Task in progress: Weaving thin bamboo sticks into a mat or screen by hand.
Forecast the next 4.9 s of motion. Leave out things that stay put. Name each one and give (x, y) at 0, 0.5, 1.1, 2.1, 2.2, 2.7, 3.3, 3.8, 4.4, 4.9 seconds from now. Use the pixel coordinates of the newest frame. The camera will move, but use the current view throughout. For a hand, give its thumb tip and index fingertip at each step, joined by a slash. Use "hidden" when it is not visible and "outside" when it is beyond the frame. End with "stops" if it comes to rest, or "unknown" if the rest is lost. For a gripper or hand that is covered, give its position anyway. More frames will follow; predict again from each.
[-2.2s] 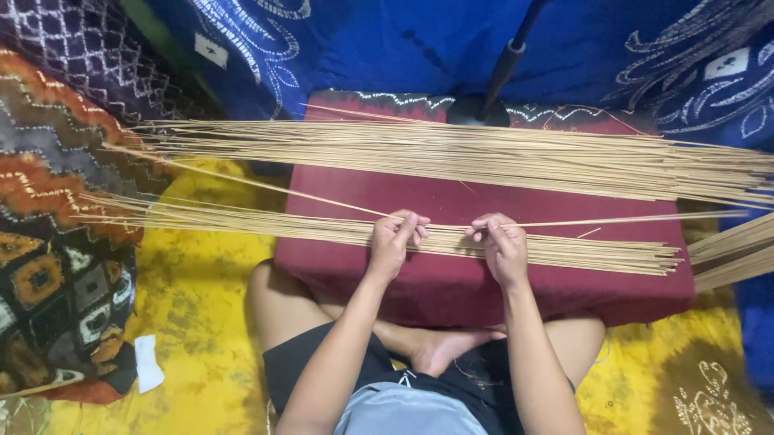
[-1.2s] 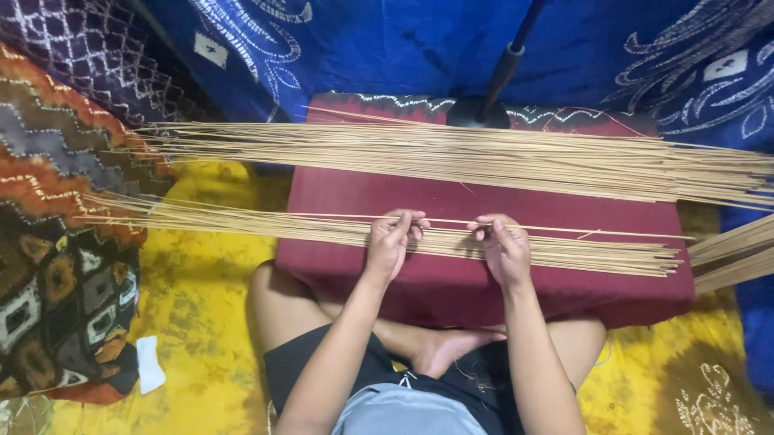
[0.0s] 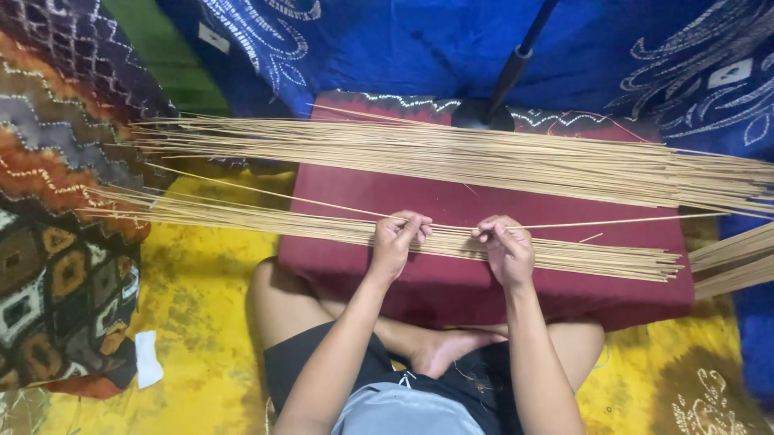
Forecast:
thin bamboo stick: (429, 225) (433, 226) (422, 219) (383, 221) (371, 220) (363, 217) (366, 218) (373, 218) (376, 209) hidden
left hand: (420, 215)/(429, 218) (424, 220)/(434, 222) (419, 211)/(429, 214) (431, 219)/(439, 222) (432, 222)/(440, 224) (430, 219)/(435, 220) (426, 214)/(433, 216) (424, 215)/(429, 217) (442, 248)/(445, 256) (390, 239)/(395, 228)
right hand: (499, 224)/(484, 225) (501, 225)/(485, 226) (512, 220)/(492, 216) (487, 227)/(472, 226) (488, 227)/(473, 227) (502, 222)/(486, 222) (501, 220)/(486, 214) (528, 234)/(527, 223) (578, 247)/(571, 239) (573, 253)/(565, 242)

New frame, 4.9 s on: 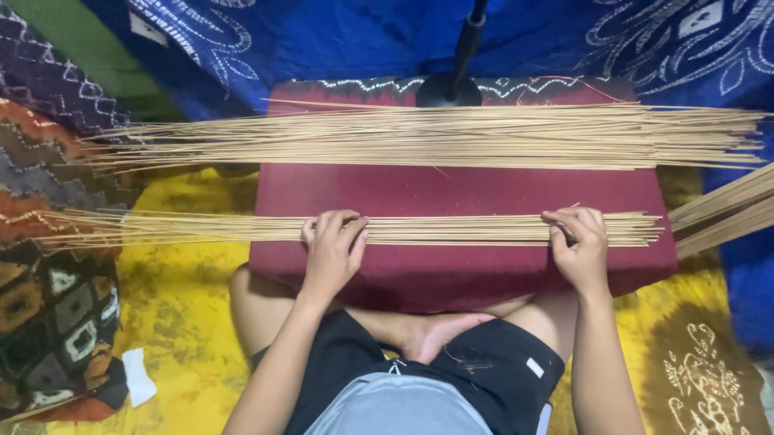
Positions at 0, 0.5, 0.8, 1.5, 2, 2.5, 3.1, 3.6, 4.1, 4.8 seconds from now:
thin bamboo stick: hidden hidden hidden hidden hidden hidden (444, 164) (434, 194) (424, 223) (416, 207)
left hand: (363, 234)/(367, 222) (369, 238)/(369, 225) (371, 243)/(369, 224) (371, 241)/(369, 225) (377, 166)/(381, 154) (378, 143)/(380, 135) (350, 158)/(348, 158) (334, 177)/(340, 186) (322, 221)/(336, 227) (388, 204)/(394, 194)
right hand: (554, 228)/(544, 217) (541, 232)/(536, 221) (539, 237)/(537, 221) (536, 239)/(537, 222) (503, 167)/(501, 154) (490, 143)/(489, 138) (537, 190)/(530, 177) (576, 223)/(561, 215) (530, 224)/(526, 218) (463, 204)/(447, 203)

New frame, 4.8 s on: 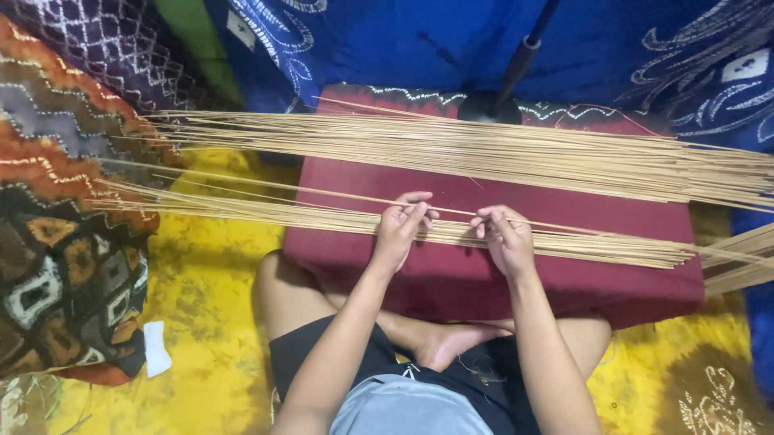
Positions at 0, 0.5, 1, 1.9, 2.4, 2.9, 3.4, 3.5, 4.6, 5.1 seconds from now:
left hand: (425, 204)/(431, 196) (430, 210)/(439, 212) (430, 207)/(438, 210) (432, 213)/(437, 216) (432, 212)/(439, 216) (430, 207)/(435, 217) (430, 207)/(434, 217) (430, 206)/(435, 217) (432, 211)/(437, 216) (438, 218)/(439, 211)

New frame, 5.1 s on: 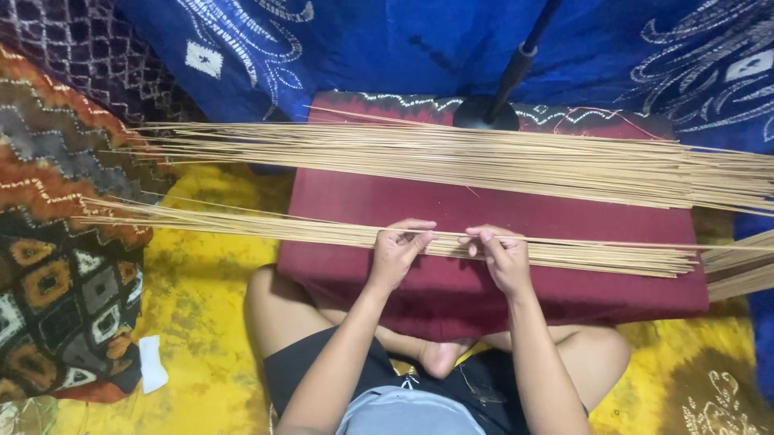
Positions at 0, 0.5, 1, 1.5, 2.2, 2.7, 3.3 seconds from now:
thin bamboo stick: (438, 232) (414, 234) (408, 232) (410, 235) (440, 234) (445, 234) (447, 236)
right hand: (481, 232)/(466, 231) (487, 229)/(470, 229) (484, 232)/(467, 232) (493, 230)/(475, 234) (499, 225)/(483, 230) (505, 223)/(484, 232) (509, 224)/(484, 234)

